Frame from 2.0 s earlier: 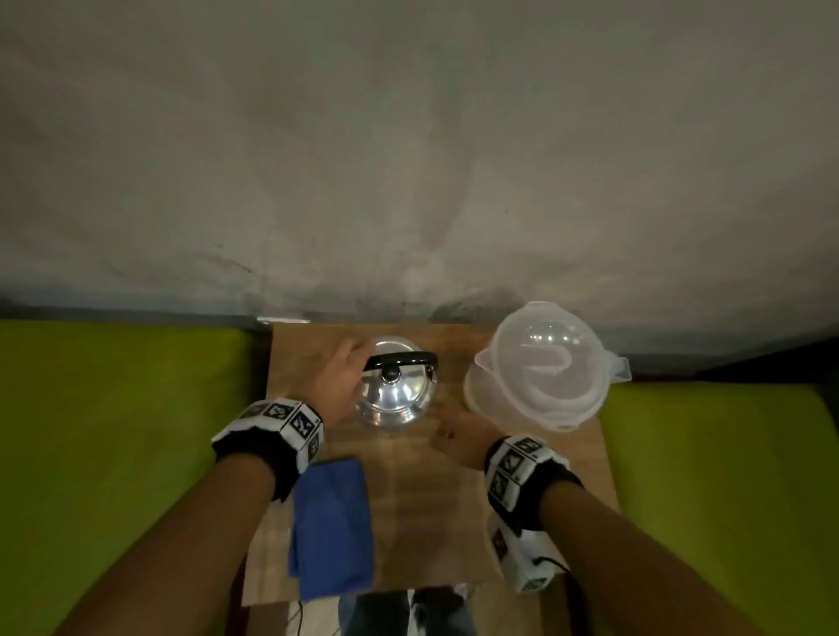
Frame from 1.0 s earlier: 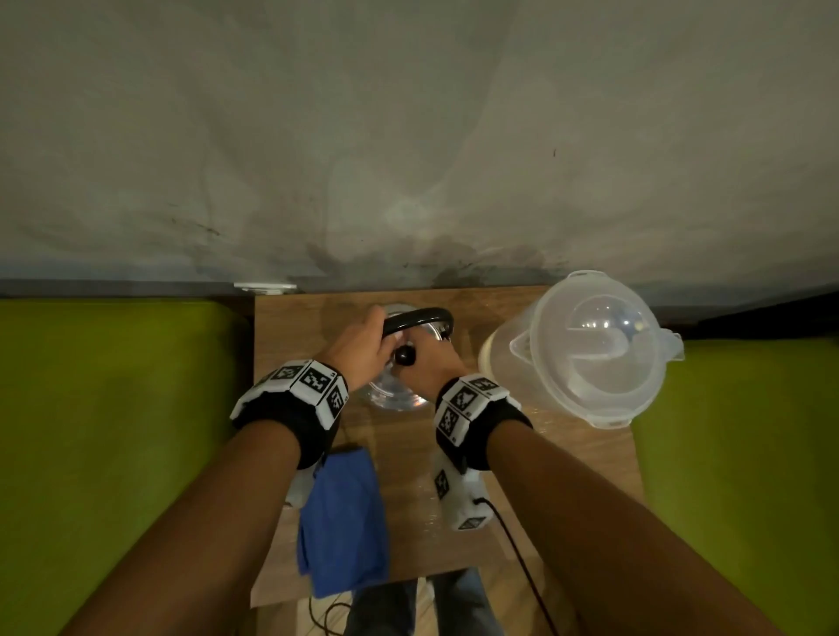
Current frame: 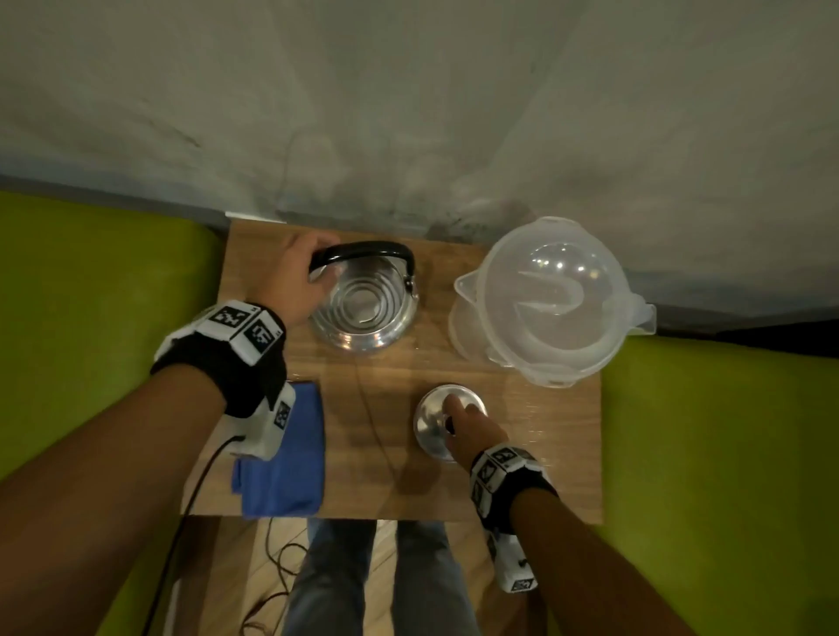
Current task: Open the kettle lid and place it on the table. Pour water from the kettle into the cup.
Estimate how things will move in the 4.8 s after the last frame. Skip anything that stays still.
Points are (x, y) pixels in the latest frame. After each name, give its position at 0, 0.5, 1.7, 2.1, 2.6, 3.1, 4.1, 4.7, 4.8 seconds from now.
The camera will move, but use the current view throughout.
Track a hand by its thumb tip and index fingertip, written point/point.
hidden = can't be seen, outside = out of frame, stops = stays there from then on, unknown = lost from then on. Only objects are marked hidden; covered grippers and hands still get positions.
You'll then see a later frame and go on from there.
steel kettle lid with black knob: (447, 421) (458, 449) stops
clear plastic lidded pitcher: (545, 304) (545, 304) (494, 370) (449, 381) (430, 359) (430, 332) (451, 338) stops
left hand: (332, 272)/(332, 240) (375, 419)/(377, 391) (373, 433)/(393, 439) (399, 382)/(436, 391) (413, 362)/(445, 372) (444, 367)/(464, 369) (466, 372)/(490, 373) (456, 359)/(479, 363) (460, 360)/(481, 364)
right hand: (444, 430)/(445, 403) (623, 375)/(690, 309) (529, 382)/(555, 339) (450, 347)/(499, 311) (409, 304)/(473, 276) (398, 297)/(460, 255) (425, 310)/(459, 250) (412, 301)/(434, 214) (414, 300)/(435, 217)

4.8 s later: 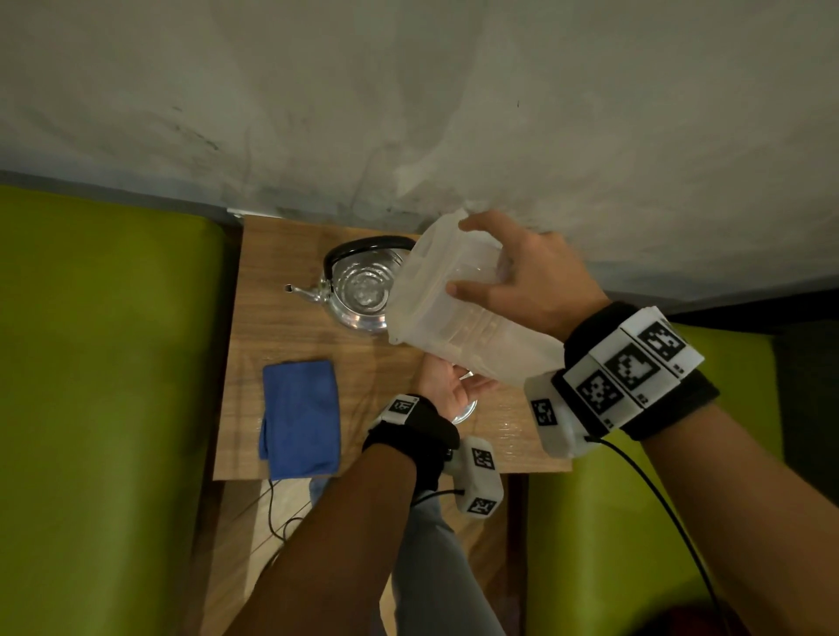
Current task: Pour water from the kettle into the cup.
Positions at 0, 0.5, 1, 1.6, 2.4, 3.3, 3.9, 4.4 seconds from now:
clear plastic lidded pitcher: (465, 304) (460, 298) (457, 293) (455, 286) (453, 286) (451, 279) (441, 283) (436, 281)
left hand: (464, 332)/(481, 335) (462, 327)/(477, 331) (468, 328)/(484, 328) (472, 328)/(482, 327) (465, 332)/(489, 331) (465, 320)/(490, 318) (457, 333)/(486, 330) (448, 328)/(482, 332)
right hand: (446, 279)/(457, 219) (442, 269)/(444, 221) (430, 270)/(430, 220) (424, 264)/(425, 211) (418, 269)/(418, 215) (412, 267)/(406, 212) (399, 268)/(397, 212) (391, 258)/(389, 206)

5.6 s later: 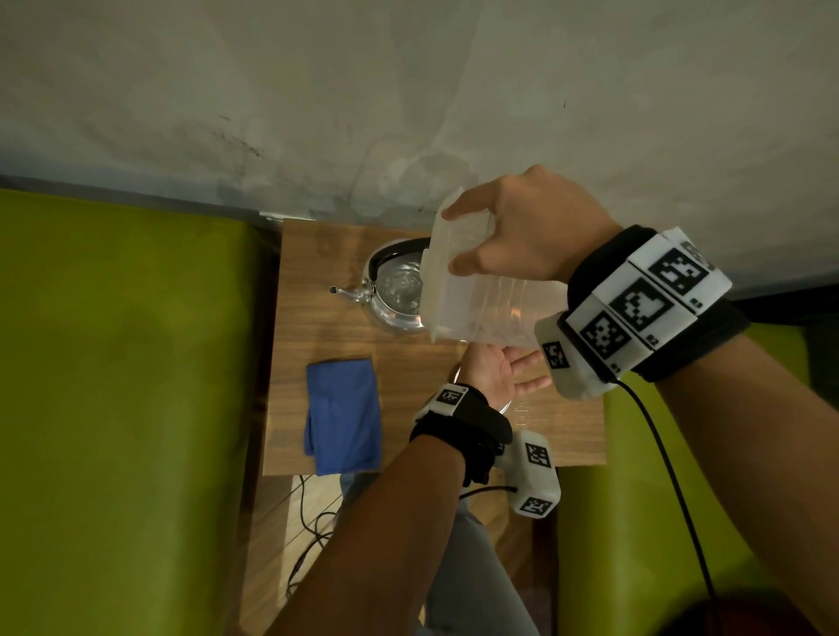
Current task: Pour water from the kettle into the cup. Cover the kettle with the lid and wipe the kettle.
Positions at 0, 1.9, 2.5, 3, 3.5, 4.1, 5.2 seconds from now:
steel kettle lid with black knob: (460, 376) (460, 376) (460, 376) (460, 376) (460, 376) (460, 376) (521, 386)
clear plastic lidded pitcher: (493, 279) (490, 279) (508, 285) (538, 291) (562, 255) stops
left hand: (490, 328)/(528, 323) (499, 341)/(517, 346) (480, 336)/(504, 337) (464, 332)/(481, 327) (411, 406)/(425, 411) (356, 599)/(348, 597) outside
right hand: (446, 259)/(436, 210) (443, 257)/(434, 210) (477, 257)/(473, 202) (574, 309)/(578, 266) (624, 301)/(635, 273) (603, 287)/(614, 268) (482, 400)/(469, 374)

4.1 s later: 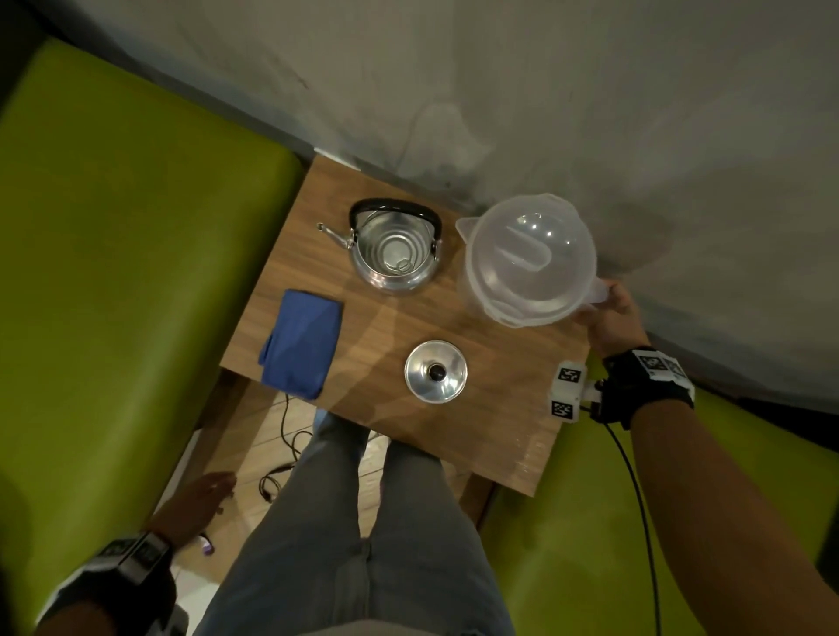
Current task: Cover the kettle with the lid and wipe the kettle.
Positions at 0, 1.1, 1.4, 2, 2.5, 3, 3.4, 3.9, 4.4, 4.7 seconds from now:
steel kettle with black handle: (395, 248) (395, 248) (395, 248) (395, 248) (395, 248) (395, 248) (395, 248) (388, 238) (367, 237) (323, 217)
steel kettle lid with black knob: (435, 371) (423, 372) (387, 301) (380, 231) (379, 230) (377, 230) (363, 216) (363, 216) (351, 214) (298, 196)
clear plastic lidded pitcher: (527, 262) (544, 267) stops
left hand: (228, 483)/(230, 482) (149, 493)/(158, 492) (154, 430)/(165, 431) (137, 420)/(151, 417) (141, 419)/(156, 417) (146, 425)/(160, 423) (246, 336)/(257, 340) (410, 183)/(425, 208) (365, 190)/(360, 202) (330, 176)/(311, 196)
right hand: (570, 308)/(582, 289) (421, 376)/(425, 349) (389, 297)/(400, 292) (379, 235)/(400, 226) (381, 235)/(401, 219) (383, 238)/(402, 223) (379, 284)/(391, 263) (427, 425)/(425, 412) (411, 408)/(408, 407) (300, 370)/(313, 334)

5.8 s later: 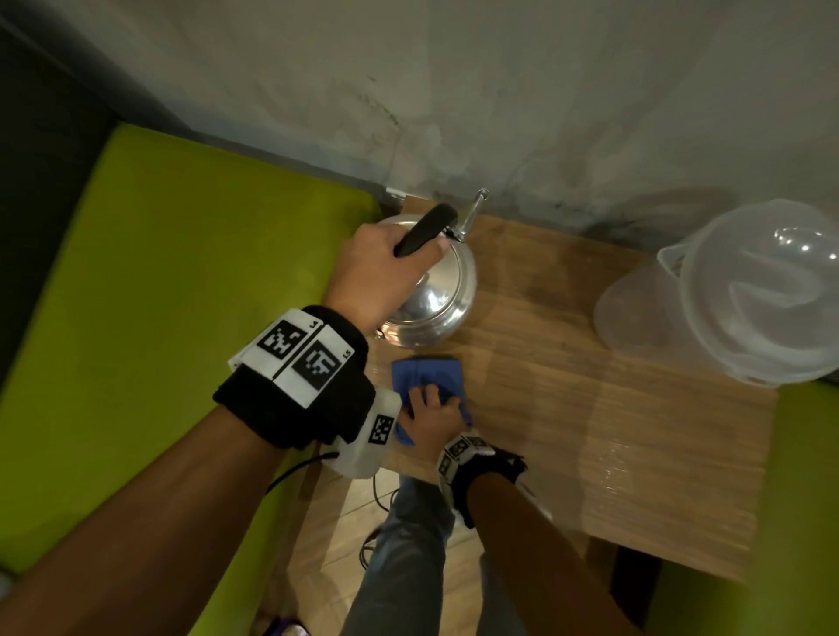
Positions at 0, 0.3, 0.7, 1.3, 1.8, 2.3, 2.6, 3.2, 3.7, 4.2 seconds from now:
steel kettle with black handle: (422, 286) (421, 289) (384, 184) hidden hidden hidden hidden hidden hidden hidden
blue cloth: (427, 391) (439, 398) (608, 274) hidden hidden hidden hidden hidden hidden hidden
left hand: (443, 233)/(429, 253) (450, 216)/(428, 247) outside unknown
right hand: (393, 455)/(409, 440) (437, 387)/(434, 379) (562, 258)/(559, 270) unknown

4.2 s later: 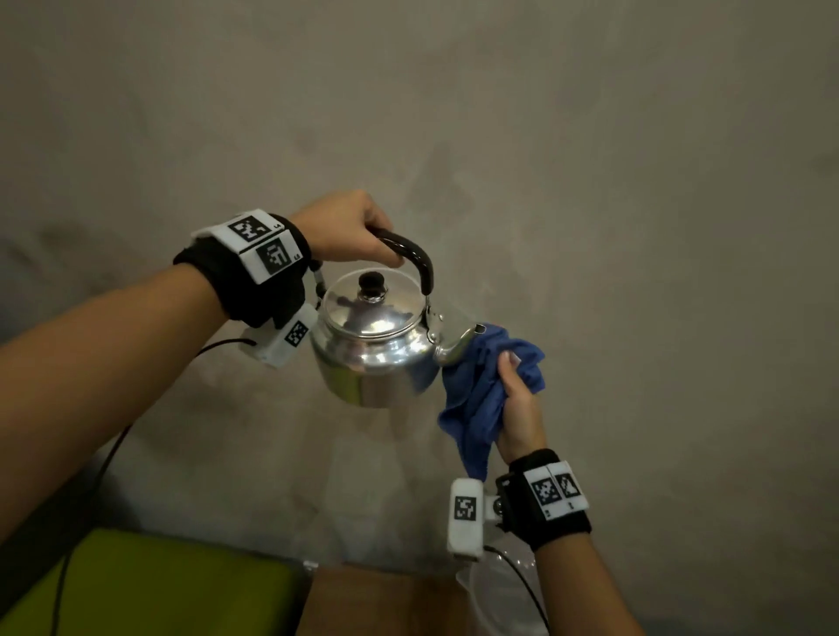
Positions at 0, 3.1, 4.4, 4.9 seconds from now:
steel kettle with black handle: (375, 341) (412, 383) hidden hidden
steel kettle lid with black knob: (372, 296) (402, 333) hidden hidden
blue cloth: (484, 391) (414, 471) hidden hidden
left hand: (403, 262)/(384, 265) (429, 278)/(402, 288) unknown
right hand: (496, 347)/(477, 352) (444, 385)/(428, 391) unknown

